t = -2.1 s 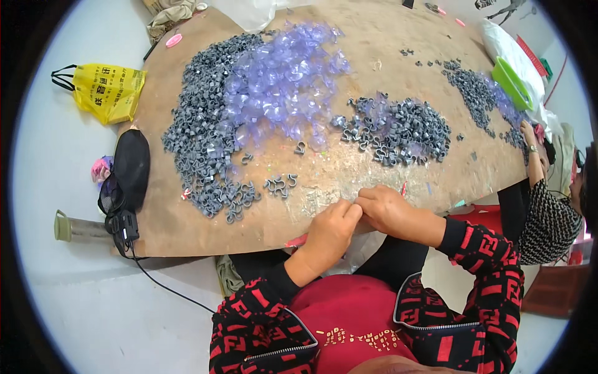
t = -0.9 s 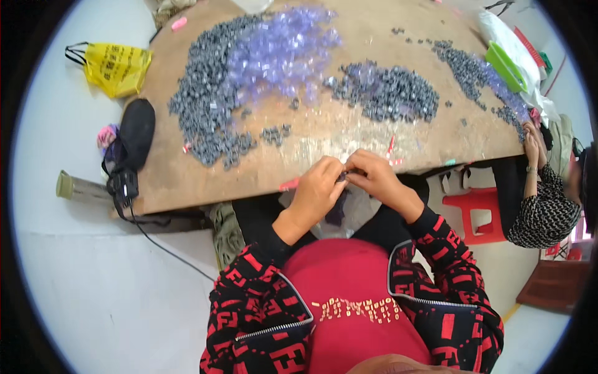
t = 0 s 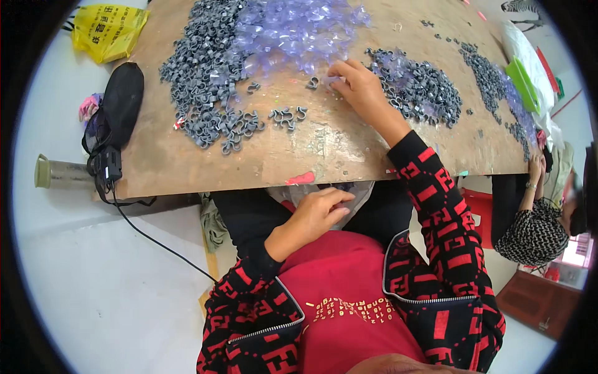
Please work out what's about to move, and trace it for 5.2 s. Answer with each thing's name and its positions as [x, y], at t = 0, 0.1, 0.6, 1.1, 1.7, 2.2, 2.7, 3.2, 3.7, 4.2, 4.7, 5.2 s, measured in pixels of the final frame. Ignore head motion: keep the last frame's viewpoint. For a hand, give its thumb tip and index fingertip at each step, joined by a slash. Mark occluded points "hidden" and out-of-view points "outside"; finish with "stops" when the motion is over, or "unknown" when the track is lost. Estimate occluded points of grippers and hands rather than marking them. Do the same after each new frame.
translucent purple suction cup: [333, 82] [333, 88] [361, 110] [313, 141] [287, 136] [325, 138] [339, 150] [334, 175] [348, 185] [350, 183] [344, 166] [345, 164]
gray plastic clip: [312, 83] [312, 83] [312, 83] [312, 83] [324, 93] [346, 143] [358, 148] [371, 167] [363, 174] [362, 177] [355, 157] [364, 151]
left hand: [343, 210]/[348, 196] [347, 203]/[352, 190] [352, 143]/[350, 126] [308, 140]/[306, 129] [280, 137]/[290, 121] [315, 139]/[320, 124] [329, 149]/[335, 136] [327, 168]/[332, 158] [340, 173]/[342, 163] [342, 177]/[340, 164] [341, 160]/[341, 154] [333, 159]/[335, 152]
right hand: [336, 81]/[332, 70] [341, 85]/[339, 75] [371, 106]/[368, 102] [336, 103]/[331, 93] [324, 96]/[325, 87] [347, 150]/[340, 133] [360, 157]/[355, 137] [367, 175]/[369, 152] [363, 179]/[364, 162] [365, 180]/[368, 166] [361, 163]/[360, 146] [368, 155]/[366, 139]

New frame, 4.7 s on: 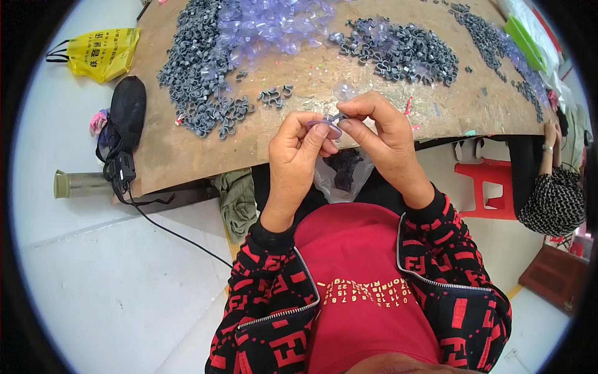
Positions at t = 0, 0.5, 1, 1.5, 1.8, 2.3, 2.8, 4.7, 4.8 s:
translucent purple suction cup: [323, 127] [328, 128] [321, 130] [328, 118] [327, 122] [341, 159] [335, 139] hidden hidden
gray plastic clip: [337, 119] [348, 112] [349, 74] [344, 101] [336, 112] hidden hidden hidden hidden
left hand: [325, 124]/[327, 120] [319, 126]/[323, 119] [318, 130]/[322, 126] [325, 118]/[332, 113] [324, 121]/[330, 117] [339, 155]/[343, 158] [328, 138]/[332, 137] [341, 129]/[347, 110] [342, 131]/[347, 112]
right hand: [347, 125]/[342, 108] [355, 117]/[351, 102] [349, 87]/[345, 76] [353, 111]/[348, 95] [347, 118]/[343, 102] [361, 161]/[357, 157] [357, 143]/[349, 133] [352, 130]/[355, 121] [353, 131]/[356, 123]

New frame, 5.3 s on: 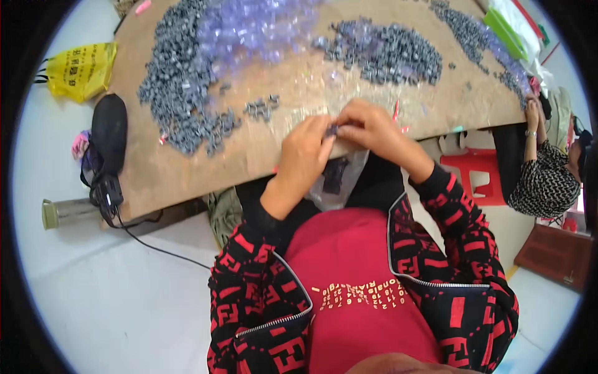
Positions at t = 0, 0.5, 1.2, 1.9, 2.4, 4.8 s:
translucent purple suction cup: [335, 77] [335, 77] [335, 77] [314, 120] [267, 145] [316, 141]
gray plastic clip: [274, 100] [274, 100] [274, 100] [274, 100] [271, 107] [330, 133]
left hand: [329, 139]/[329, 122] [328, 137]/[324, 132] [324, 141]/[323, 130] [317, 145]/[310, 125] [262, 145]/[266, 130] [311, 141]/[315, 134]
right hand: [341, 133]/[339, 124] [340, 134]/[338, 128] [342, 135]/[339, 126] [325, 117]/[324, 112] [276, 109]/[271, 101] [336, 140]/[332, 126]

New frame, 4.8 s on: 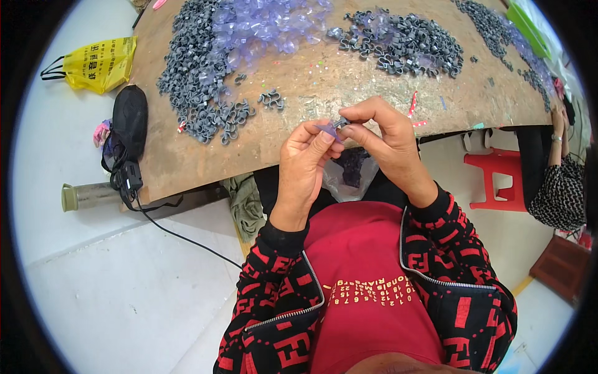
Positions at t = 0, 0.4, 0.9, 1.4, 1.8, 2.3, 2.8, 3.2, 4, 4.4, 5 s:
translucent purple suction cup: [328, 130] [330, 131] [329, 133] [341, 153] [340, 129] [342, 119] [343, 120] hidden hidden [340, 114] hidden
left hand: [324, 130]/[329, 123] [324, 129]/[330, 127] [326, 135]/[331, 132] [335, 146]/[342, 152] [330, 128]/[339, 118] [339, 126]/[340, 108] [337, 122]/[341, 112] [341, 122]/[345, 114] [343, 126]/[347, 121] [336, 119]/[335, 108] [363, 177]/[365, 160]
right hand: [349, 129]/[344, 115] [353, 123]/[349, 108] [349, 130]/[344, 120] [364, 155]/[353, 145] [357, 128]/[350, 116] [355, 125]/[353, 113] [356, 126]/[353, 114] [355, 117]/[355, 109] [352, 123]/[356, 117] [358, 124]/[355, 111] [356, 63]/[351, 53]

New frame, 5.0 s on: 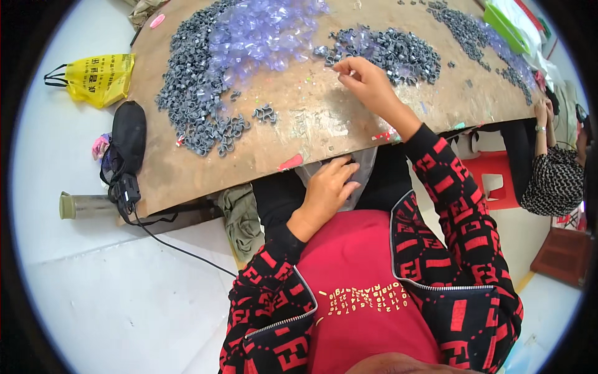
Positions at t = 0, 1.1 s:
translucent purple suction cup: [332, 70] [330, 138]
left hand: [353, 183]/[353, 166] [317, 140]/[318, 126]
right hand: [341, 77]/[336, 68] [340, 128]/[332, 125]

